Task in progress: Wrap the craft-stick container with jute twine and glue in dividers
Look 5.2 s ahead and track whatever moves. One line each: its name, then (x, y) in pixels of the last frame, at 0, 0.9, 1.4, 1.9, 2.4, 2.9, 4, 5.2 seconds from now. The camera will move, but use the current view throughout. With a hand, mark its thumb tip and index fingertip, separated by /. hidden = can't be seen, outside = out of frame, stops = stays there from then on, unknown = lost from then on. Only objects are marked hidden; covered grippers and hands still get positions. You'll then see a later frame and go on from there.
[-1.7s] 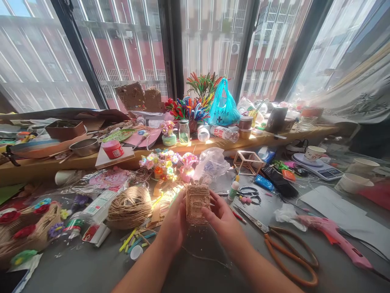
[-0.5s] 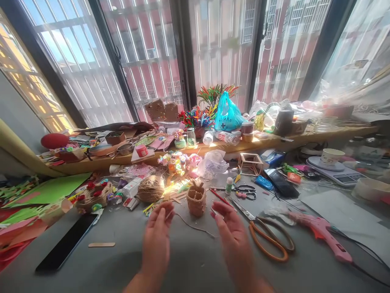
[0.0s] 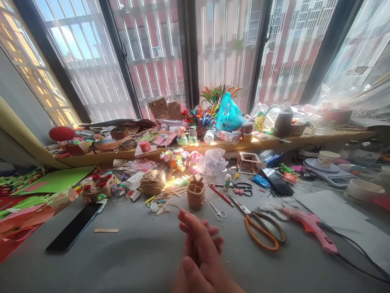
left hand: (189, 234)/(206, 220) (211, 252)/(216, 231) (216, 260)/(223, 240) (201, 197)/(185, 181) (191, 191)/(191, 184) (200, 209)/(192, 186) (197, 201)/(184, 183) (196, 202)/(183, 183)
right hand: (193, 255)/(190, 214) (233, 224)/(230, 193) (221, 236)/(226, 207) (203, 197)/(204, 186) (203, 202)/(208, 189) (201, 209)/(206, 187) (210, 198)/(212, 189) (207, 200)/(207, 191)

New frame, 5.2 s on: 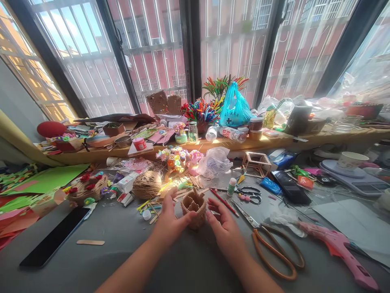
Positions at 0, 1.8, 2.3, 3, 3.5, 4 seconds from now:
short wooden craft stick: hidden hidden hidden hidden (190, 204) (197, 196)

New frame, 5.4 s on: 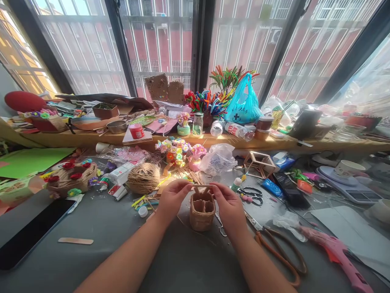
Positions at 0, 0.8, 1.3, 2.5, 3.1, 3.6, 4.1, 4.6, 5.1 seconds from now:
short wooden craft stick: (201, 186) (201, 193) (200, 195) (200, 196) (200, 194) (195, 190) (193, 190) (189, 193) hidden
left hand: (192, 185)/(191, 186) (192, 194)/(191, 196) (195, 199)/(189, 201) (195, 200)/(188, 202) (194, 199)/(197, 200) (192, 197)/(195, 201) (192, 197)/(194, 197) (190, 193)/(193, 192) (192, 194)/(192, 194)
right hand: (214, 185)/(208, 183) (210, 194)/(207, 194) (210, 195)/(206, 195) (209, 196)/(204, 198) (209, 194)/(203, 196) unknown

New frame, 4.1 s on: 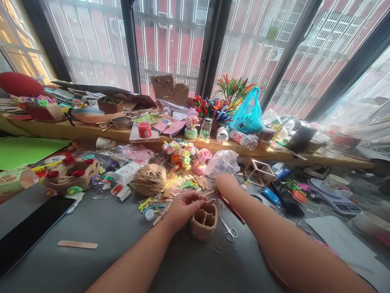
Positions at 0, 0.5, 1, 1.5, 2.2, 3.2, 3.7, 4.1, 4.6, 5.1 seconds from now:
twine-wrapped craft-stick container: (204, 222) (204, 222) (204, 222) (204, 222) (206, 204) (209, 210) (211, 209) stops
long wooden craft stick: hidden (210, 195) (202, 193) (200, 193) (207, 185) (204, 179) (205, 178) (205, 177) (201, 175) (202, 176)
left hand: (206, 201)/(207, 201) (203, 197)/(205, 196) (205, 198)/(203, 198) (207, 203)/(204, 199) (215, 194)/(209, 189) (206, 179)/(201, 178) (204, 176)/(198, 177) (209, 180)/(206, 179) (202, 174)/(196, 172) (202, 176)/(200, 172)
right hand: (213, 186)/(215, 180) (219, 189)/(217, 185) (204, 196)/(202, 196) (205, 194)/(204, 190) (214, 224)/(218, 196) (208, 223)/(221, 193) (209, 223)/(222, 193) stops

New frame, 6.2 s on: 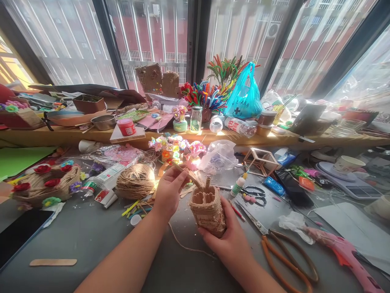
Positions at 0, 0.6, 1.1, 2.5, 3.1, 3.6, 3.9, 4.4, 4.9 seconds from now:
twine-wrapped craft-stick container: (208, 211) (209, 209) (207, 212) (198, 211) (197, 209) (197, 210) (200, 208) (201, 209) (195, 203)
long wooden craft stick: (191, 177) (190, 177) (190, 177) (195, 184) (193, 179) (194, 182) (199, 183) (198, 182) (202, 179)
left hand: (187, 172)/(184, 167) (196, 177)/(193, 177) (196, 179)/(193, 179) (194, 186)/(192, 189) (196, 183)/(194, 187) (196, 183)/(195, 188) (196, 182)/(199, 185) (204, 198)/(204, 184) (192, 185)/(203, 183)
right hand: (202, 227)/(213, 192) (201, 226)/(215, 193) (198, 230)/(210, 193) (204, 180)/(200, 178) (203, 181)/(201, 183) (206, 188)/(204, 184) (206, 183)/(203, 185) (208, 181)/(205, 184) (211, 183)/(206, 185)

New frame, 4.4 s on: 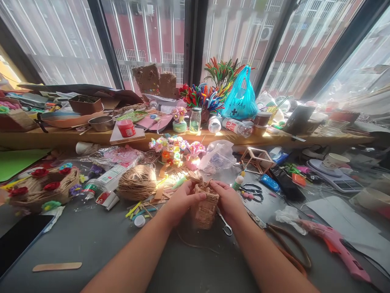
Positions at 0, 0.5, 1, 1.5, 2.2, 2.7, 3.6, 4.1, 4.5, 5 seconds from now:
twine-wrapped craft-stick container: (204, 207) (199, 202) (199, 204) (192, 191) (187, 188) (187, 189) (185, 190) (176, 185) (181, 186) (193, 193)
long wooden craft stick: (200, 181) (204, 178) (207, 179) (216, 176) (212, 182) (203, 190) (206, 190) (206, 191) (198, 227) (198, 227)
small glue bottle with green label: (238, 182) (238, 182) (238, 182) (238, 182) (238, 182) (238, 182) (238, 182) (238, 182) (238, 182) (227, 186)
left hand: (207, 196)/(206, 183) (196, 184)/(206, 182) (197, 186)/(206, 181) (187, 177)/(192, 171) (178, 175)/(188, 177) (178, 175)/(189, 176) (176, 175)/(189, 173) (167, 175)/(178, 165) (171, 175)/(184, 168) (183, 179)/(198, 177)
right hand: (210, 180)/(207, 183) (214, 181)/(208, 184) (215, 183)/(213, 187) (230, 179)/(226, 183) (227, 182)/(223, 186) (219, 187)/(218, 192) (224, 187)/(222, 192) (218, 187)/(218, 195) (223, 196)/(228, 198) (224, 191)/(226, 185)

